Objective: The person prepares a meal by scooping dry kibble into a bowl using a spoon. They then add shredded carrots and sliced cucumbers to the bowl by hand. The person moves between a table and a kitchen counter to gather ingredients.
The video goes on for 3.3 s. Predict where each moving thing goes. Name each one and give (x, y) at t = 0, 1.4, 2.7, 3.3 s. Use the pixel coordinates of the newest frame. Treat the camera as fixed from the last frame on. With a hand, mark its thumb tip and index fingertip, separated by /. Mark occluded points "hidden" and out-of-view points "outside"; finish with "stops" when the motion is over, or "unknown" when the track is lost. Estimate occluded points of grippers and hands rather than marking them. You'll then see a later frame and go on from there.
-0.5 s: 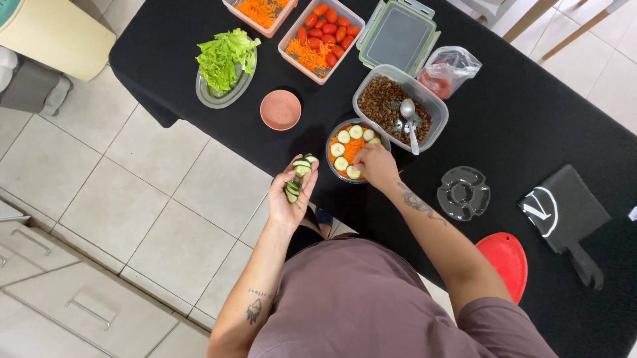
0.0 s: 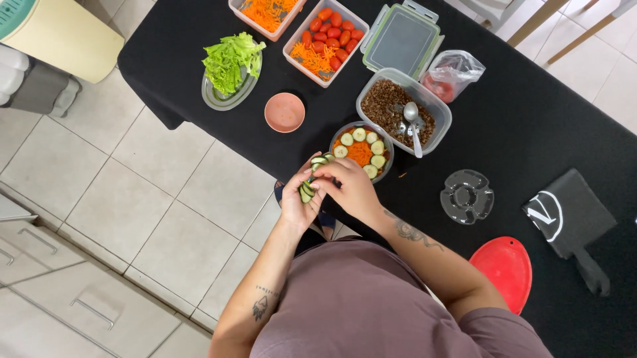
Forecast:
handful of cucumber slices: (312, 179) (302, 178) stops
cucumber slice: (312, 181) (354, 158) (351, 165) (351, 165)
left hand: (310, 172)/(317, 154) (297, 178)/(305, 156) (292, 175)/(301, 155) (291, 167)/(303, 153)
right hand: (315, 180)/(314, 172) (359, 154)/(362, 152) (359, 147)/(362, 145) (343, 147)/(347, 149)

